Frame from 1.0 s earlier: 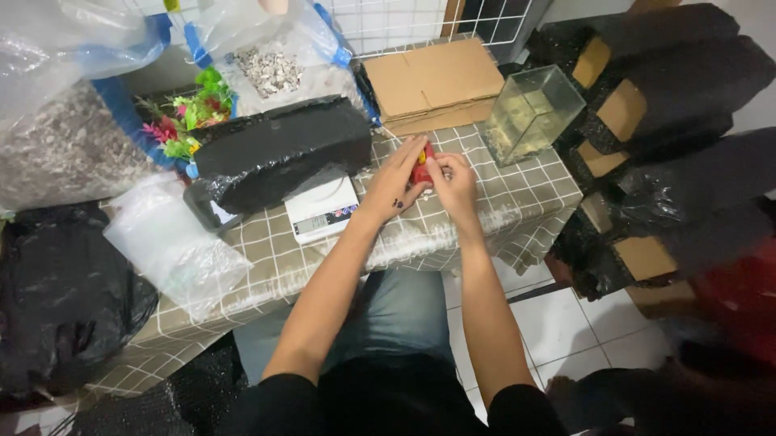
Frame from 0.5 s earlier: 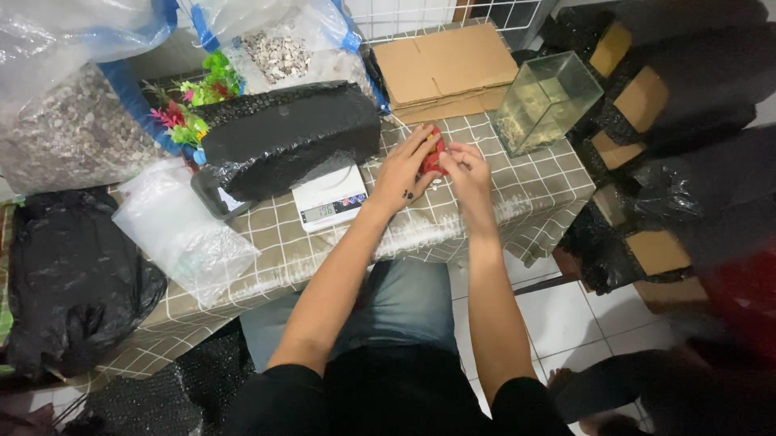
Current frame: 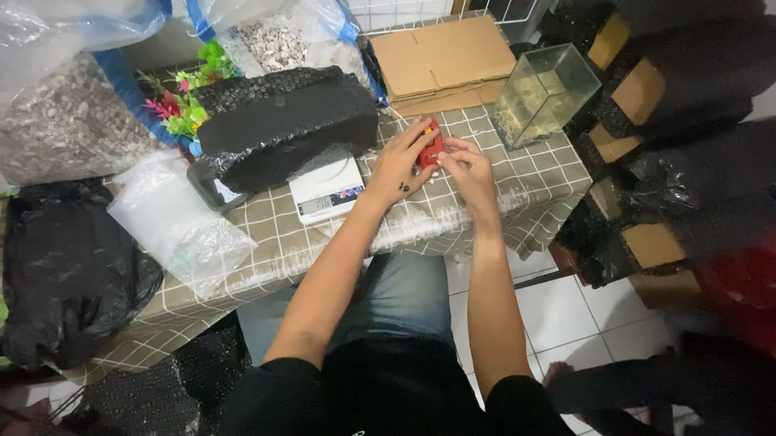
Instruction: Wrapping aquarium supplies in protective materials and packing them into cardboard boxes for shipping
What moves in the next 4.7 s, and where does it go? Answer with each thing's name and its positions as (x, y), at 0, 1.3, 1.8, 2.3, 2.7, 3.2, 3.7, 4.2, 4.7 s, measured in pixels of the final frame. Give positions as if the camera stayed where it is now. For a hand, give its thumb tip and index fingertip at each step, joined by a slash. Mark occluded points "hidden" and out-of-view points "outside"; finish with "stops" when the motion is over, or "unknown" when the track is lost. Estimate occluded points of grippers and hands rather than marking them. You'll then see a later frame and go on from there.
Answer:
black bubble-wrapped package: (289, 128) (289, 128) (289, 128) (289, 128) (289, 128) (289, 128) (289, 128) (296, 128) (304, 158)
piece of clear tape: hidden hidden hidden (448, 152) (432, 167) (357, 177) (358, 162) (303, 140) (329, 156)
left hand: (436, 170)/(439, 132) (435, 168)/(440, 137) (436, 167)/(441, 134) (435, 170)/(439, 131) (423, 169)/(420, 131) (356, 185)/(325, 148) (267, 84)/(266, 54) (276, 81)/(285, 79) (306, 137)/(303, 112)
right hand: (437, 156)/(438, 162) (439, 168)/(437, 167) (436, 163)/(440, 166) (454, 158)/(451, 161) (434, 170)/(433, 169) (364, 185)/(364, 174) (362, 175)/(361, 174) (309, 174)/(307, 150) (323, 184)/(327, 162)

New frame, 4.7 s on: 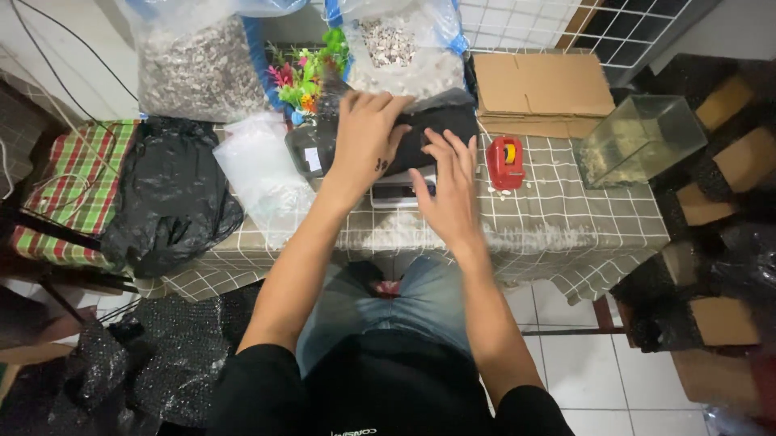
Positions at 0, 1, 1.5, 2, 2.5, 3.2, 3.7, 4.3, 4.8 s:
black bubble-wrapped package: (400, 142) (398, 147) (399, 146) (400, 145) (396, 136) (396, 119) (459, 121) (648, 172) outside
left hand: (406, 125)/(411, 101) (407, 149)/(411, 143) (408, 146)/(409, 141) (409, 148)/(409, 144) (395, 150)/(387, 115) (369, 143)/(326, 71) (414, 131)/(378, 97) (585, 202)/(539, 155) outside/(755, 191)
right hand: (410, 170)/(421, 150) (421, 144)/(419, 148) (419, 139)/(419, 154) (420, 152)/(432, 171) (411, 172)/(415, 137) (415, 160)/(456, 134) (486, 167)/(553, 152) (647, 225)/(696, 223) outside

